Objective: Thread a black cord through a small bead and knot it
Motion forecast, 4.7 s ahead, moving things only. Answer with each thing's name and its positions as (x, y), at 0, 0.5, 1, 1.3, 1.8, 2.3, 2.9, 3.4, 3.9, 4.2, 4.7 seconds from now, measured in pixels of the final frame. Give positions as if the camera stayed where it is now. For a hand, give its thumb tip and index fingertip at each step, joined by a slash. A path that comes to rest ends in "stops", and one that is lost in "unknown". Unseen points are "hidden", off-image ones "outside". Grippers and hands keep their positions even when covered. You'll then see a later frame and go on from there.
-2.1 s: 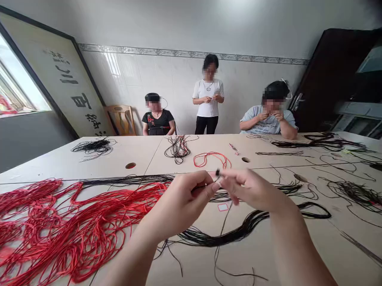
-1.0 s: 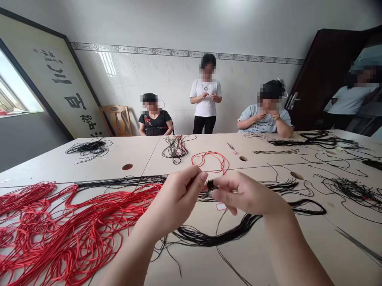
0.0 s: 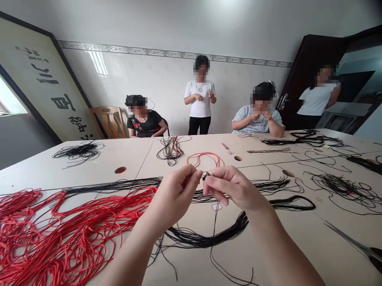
thin black cord: (206, 176) (204, 171) (204, 184) (201, 178) (214, 161) (223, 166) (222, 155) (227, 163) (228, 159) (230, 157) (230, 160)
left hand: (202, 174)/(195, 189) (206, 175)/(207, 162) (203, 179)/(195, 195) (197, 174)/(184, 189) (169, 155)/(165, 173) (144, 149)/(140, 153) (103, 150)/(98, 152) (100, 153)/(99, 151) unknown
right hand: (207, 179)/(207, 197) (205, 171)/(216, 190) (199, 191)/(195, 201) (200, 188)/(199, 195) (218, 168)/(218, 187) (227, 162)/(237, 189) (229, 158)/(224, 174) (239, 148)/(226, 172) (237, 150)/(243, 176) (234, 153)/(235, 171) (233, 154)/(223, 162)

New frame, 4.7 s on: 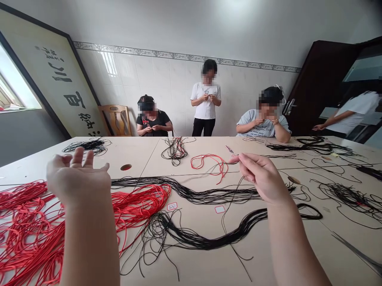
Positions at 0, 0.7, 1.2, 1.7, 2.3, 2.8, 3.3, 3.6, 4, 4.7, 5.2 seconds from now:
thin black cord: (238, 162) (222, 172) (223, 182) (221, 187) (224, 182) (229, 184) (231, 198) (226, 185) (228, 182) (211, 180) (208, 179)
left hand: (75, 157)/(74, 157) (219, 175)/(225, 183) (223, 186)/(224, 198) (218, 193)/(218, 199) (218, 180)/(221, 190) (221, 185)/(223, 193) (230, 200)/(228, 207) (219, 188)/(219, 195) (223, 186)/(220, 195) (211, 177)/(207, 187) (210, 178)/(205, 188)
right hand: (241, 156)/(230, 164) (228, 165)/(233, 184) (220, 175)/(244, 181) (225, 183)/(242, 184) (228, 172)/(250, 178) (231, 170)/(260, 183) (229, 174)/(257, 184) (230, 173)/(258, 183) (235, 168)/(263, 181) (206, 189)/(200, 168) (211, 183)/(208, 183)

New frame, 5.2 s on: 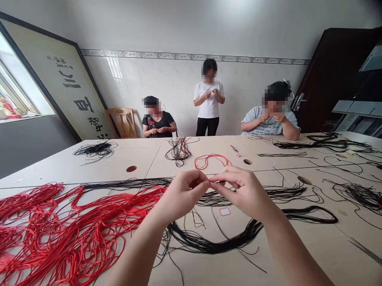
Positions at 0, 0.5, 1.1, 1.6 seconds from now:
thin black cord: (210, 182) (212, 179) (217, 179) (210, 193)
left hand: (212, 181)/(208, 191) (203, 177)/(196, 184) (195, 177)/(188, 188) (198, 185)/(186, 198)
right hand: (214, 186)/(211, 186) (225, 184)/(224, 189) (244, 184)/(246, 192) (226, 196)/(225, 198)

